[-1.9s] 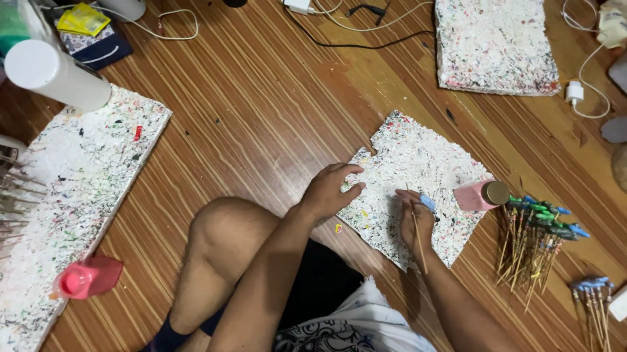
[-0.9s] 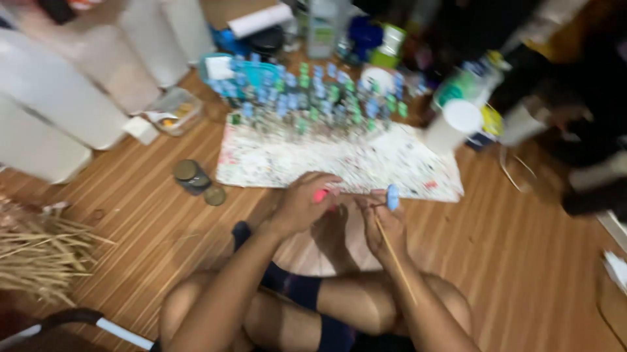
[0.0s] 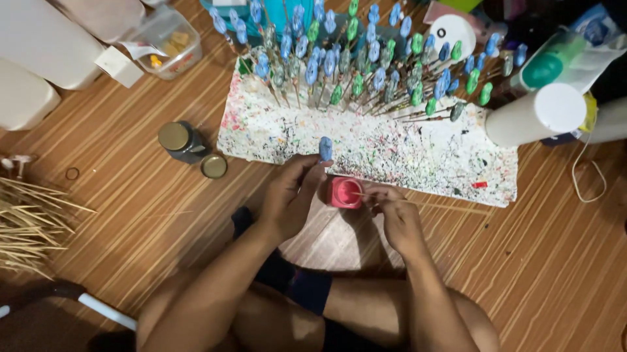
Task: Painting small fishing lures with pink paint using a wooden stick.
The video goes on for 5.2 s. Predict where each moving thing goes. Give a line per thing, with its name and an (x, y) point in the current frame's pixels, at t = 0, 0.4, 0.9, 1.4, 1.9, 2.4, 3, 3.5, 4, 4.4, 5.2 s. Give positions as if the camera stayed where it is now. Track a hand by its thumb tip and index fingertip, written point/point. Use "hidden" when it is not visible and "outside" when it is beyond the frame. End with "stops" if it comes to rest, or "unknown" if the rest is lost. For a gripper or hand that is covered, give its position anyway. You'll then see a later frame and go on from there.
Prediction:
wooden painting stick: (429, 204) (411, 196) (407, 196) (407, 195) (441, 190) (453, 233) (452, 234) (454, 237) (451, 210) (415, 197) (407, 192)
light blue lure on a stick: (325, 149) (321, 151) (318, 153) (322, 156) (335, 179) (342, 202) (344, 207) (342, 207) (325, 173) (318, 158) (333, 168)
left hand: (323, 167)/(330, 165) (317, 164)/(328, 159) (318, 170)/(326, 168) (323, 175)/(331, 173) (329, 188)/(334, 201) (339, 204)/(351, 213) (343, 209)/(353, 216) (342, 210)/(354, 217) (324, 183)/(335, 186) (314, 173)/(326, 173) (323, 180)/(327, 167)
right hand: (379, 197)/(364, 192) (370, 194)/(364, 190) (365, 194)/(360, 189) (367, 194)/(361, 189) (421, 186)/(407, 184) (391, 209)/(381, 200) (389, 216)/(379, 206) (385, 217)/(378, 211) (390, 191)/(378, 188) (370, 196)/(366, 193) (366, 195)/(360, 189)

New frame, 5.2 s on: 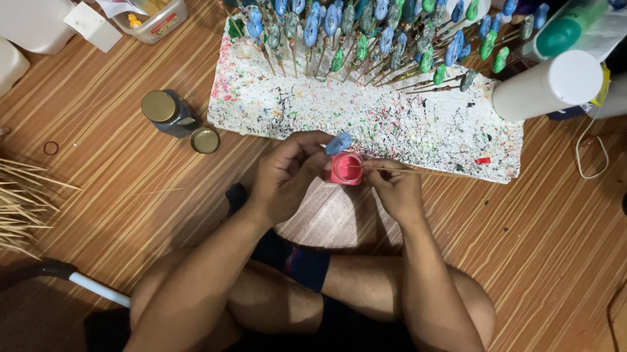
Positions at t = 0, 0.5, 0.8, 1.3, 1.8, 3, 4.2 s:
wooden painting stick: (411, 171) (463, 197) (463, 193) (462, 194) (458, 193) (383, 238) (283, 141)
light blue lure on a stick: (338, 145) (347, 179) (346, 180) (345, 179) (347, 180) (379, 172) outside
left hand: (327, 158)/(332, 143) (337, 166)/(357, 168) (339, 169)/(356, 174) (343, 170)/(362, 176) (344, 170)/(363, 173) (367, 168)/(361, 167) (241, 36)/(241, 30)
right hand: (368, 174)/(362, 167) (409, 190)/(399, 184) (396, 194)/(387, 191) (388, 195)/(380, 192) (389, 192)/(382, 185) (359, 163)/(354, 166) (266, 111)/(276, 92)

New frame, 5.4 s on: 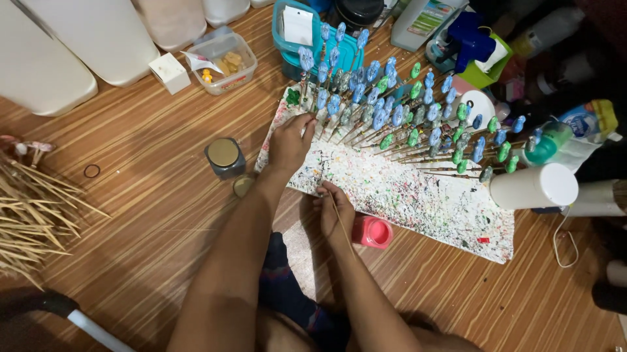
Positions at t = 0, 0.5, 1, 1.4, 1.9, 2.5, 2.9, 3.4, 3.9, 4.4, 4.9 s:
wooden painting stick: (341, 221) (349, 229) (395, 275) outside outside outside outside outside outside outside (489, 326)
light blue lure on a stick: (322, 99) (309, 151) stops
darker blue lure on a stick: hidden hidden hidden hidden outside outside outside outside outside (450, 294) (408, 249)
left hand: (313, 123)/(314, 117) (307, 130)/(308, 119) (324, 172)/(307, 185) (466, 323)/(477, 303) outside outside outside outside outside/(471, 337) (432, 316)/(434, 299) (381, 260)/(392, 257)
right hand: (326, 193)/(323, 184) (329, 198)/(327, 190) (374, 227)/(373, 216) outside outside outside outside outside outside (400, 301)/(389, 298) (430, 289)/(409, 285)

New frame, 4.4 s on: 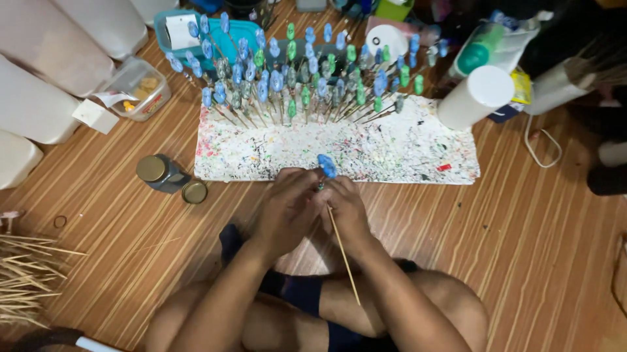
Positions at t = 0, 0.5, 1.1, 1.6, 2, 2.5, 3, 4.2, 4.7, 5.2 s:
wooden painting stick: (343, 254) (408, 198) (376, 192) (371, 193) (400, 183) (394, 194) (400, 203) (412, 199) (366, 182) (367, 180)
darker blue lure on a stick: (326, 165) (272, 136) (272, 145) (272, 145) (275, 151) (287, 173) (288, 178) (285, 173) (261, 153) (259, 152)
left hand: (328, 193)/(327, 180) (276, 162)/(287, 157) (283, 164)/(294, 159) (279, 164)/(290, 162) (287, 170)/(296, 169) (297, 183)/(310, 191) (298, 187)/(308, 197) (295, 186)/(308, 190) (271, 167)/(283, 177) (270, 167)/(281, 178)
right hand: (315, 197)/(313, 201) (353, 184)/(337, 188) (336, 195)/(332, 192) (333, 195)/(330, 191) (356, 183)/(351, 183) (347, 181)/(338, 176) (346, 191)/(344, 185) (363, 184)/(346, 183) (333, 188)/(329, 185) (331, 190)/(326, 186)

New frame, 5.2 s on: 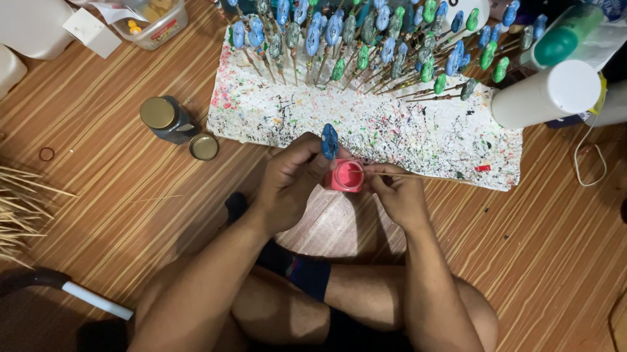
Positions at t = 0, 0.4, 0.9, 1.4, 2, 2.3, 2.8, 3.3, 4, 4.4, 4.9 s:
wooden painting stick: (411, 175) (443, 169) (480, 207) (481, 206) (479, 209) (477, 207) (492, 227) (365, 234) (291, 165) (282, 143) (285, 141)
darker blue lure on a stick: (329, 141) (342, 150) (361, 194) (361, 203) (360, 203) (360, 203) (368, 194) (359, 164) outside outside outside
left hand: (327, 155)/(337, 170) (339, 166)/(344, 174) (352, 187)/(364, 182) (354, 188)/(371, 195) (353, 187)/(360, 198) (353, 188)/(364, 195) (355, 188)/(369, 180) (350, 176)/(355, 160) (207, 27)/(208, 21) (213, 19)/(212, 16) (211, 17)/(211, 12)
right hand: (367, 178)/(362, 172) (393, 168)/(386, 165) (425, 208)/(414, 203) (412, 213)/(401, 211) (408, 215)/(397, 212) (408, 209)/(399, 208) (435, 184)/(425, 169) (332, 175)/(335, 179) (265, 138)/(275, 103) (256, 123)/(274, 98) (257, 120)/(277, 97)

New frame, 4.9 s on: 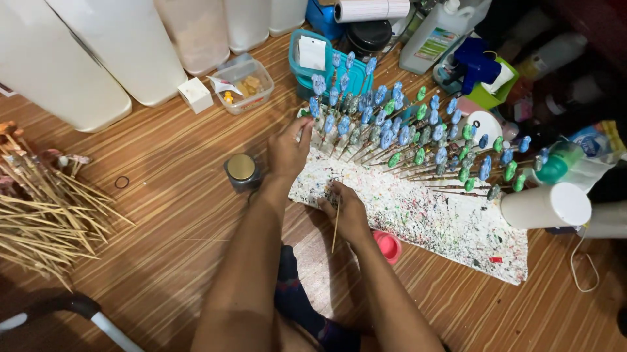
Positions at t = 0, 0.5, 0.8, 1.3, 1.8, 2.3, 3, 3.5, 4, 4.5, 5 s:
wooden painting stick: (336, 223) (346, 228) (350, 241) (367, 255) outside outside outside outside outside outside outside
darker blue lure on a stick: (315, 107) (317, 111) (314, 110) (312, 122) stops
left hand: (309, 126)/(311, 123) (311, 129)/(312, 126) (309, 130)/(311, 127) (307, 138)/(306, 130) (386, 222)/(381, 223) outside outside outside outside outside (442, 325)/(445, 303)
right hand: (318, 202)/(333, 185) (329, 199)/(330, 185) (332, 209)/(328, 200) (349, 227)/(346, 217) (519, 343)/(518, 328) outside outside outside outside outside (435, 312)/(431, 308)

